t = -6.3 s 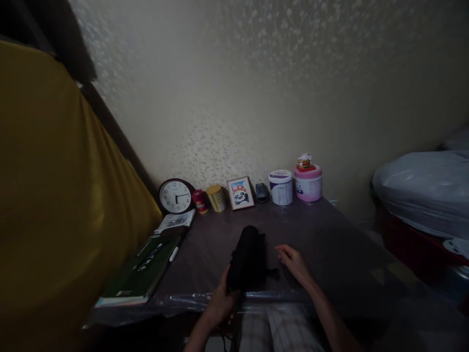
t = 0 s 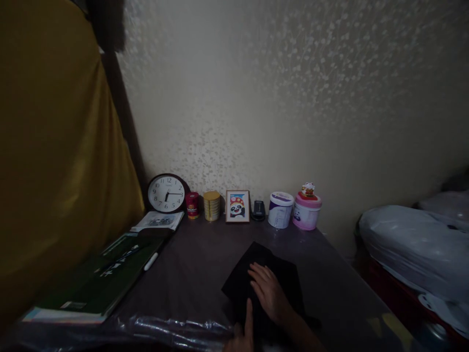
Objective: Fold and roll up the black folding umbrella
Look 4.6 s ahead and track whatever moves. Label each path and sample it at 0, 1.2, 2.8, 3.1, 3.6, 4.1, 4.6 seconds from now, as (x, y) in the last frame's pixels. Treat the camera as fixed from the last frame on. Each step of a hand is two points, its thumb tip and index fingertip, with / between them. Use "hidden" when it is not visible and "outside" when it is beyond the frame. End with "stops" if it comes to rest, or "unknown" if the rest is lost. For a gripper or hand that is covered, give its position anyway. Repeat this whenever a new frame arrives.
left hand: (241, 339)/(249, 304) outside/(244, 301) (250, 337)/(239, 294) (248, 338)/(243, 290) (248, 339)/(247, 293) (247, 337)/(242, 295) (248, 335)/(240, 297)
right hand: (254, 283)/(247, 274) (293, 278)/(285, 275) unknown

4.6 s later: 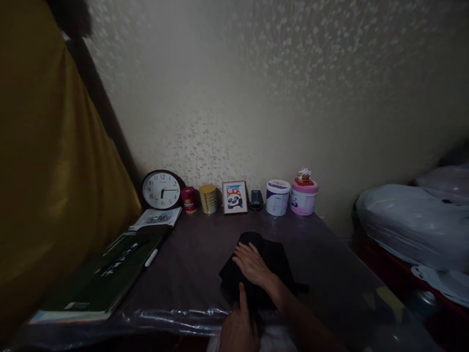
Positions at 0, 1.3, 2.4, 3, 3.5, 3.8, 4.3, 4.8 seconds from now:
right hand: (235, 259)/(232, 254) (282, 256)/(277, 252) unknown

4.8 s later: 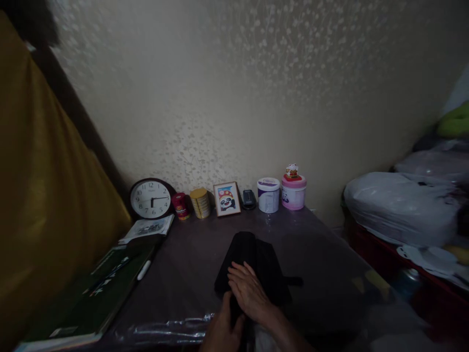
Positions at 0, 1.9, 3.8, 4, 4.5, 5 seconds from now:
black folding umbrella: (248, 271) (248, 272) (243, 271) (243, 270) (239, 270) (235, 272)
left hand: (237, 314)/(233, 294) (246, 307)/(239, 275) (235, 316)/(233, 276) (235, 317)/(233, 276) (236, 318)/(233, 283) (232, 317)/(224, 276)

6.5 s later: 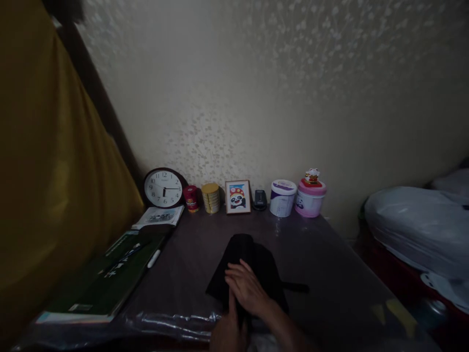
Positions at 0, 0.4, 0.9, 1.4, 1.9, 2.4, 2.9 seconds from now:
left hand: (240, 319)/(230, 289) (241, 318)/(229, 287) (239, 316)/(227, 285) (236, 308)/(224, 283) (238, 316)/(226, 285) (238, 320)/(228, 285) (237, 321)/(226, 293)
right hand: (229, 280)/(222, 276) (258, 276)/(250, 274) (267, 265)/(263, 258) (274, 256)/(271, 265) (268, 254)/(269, 260) (249, 239)/(246, 243) (233, 245)/(235, 241)

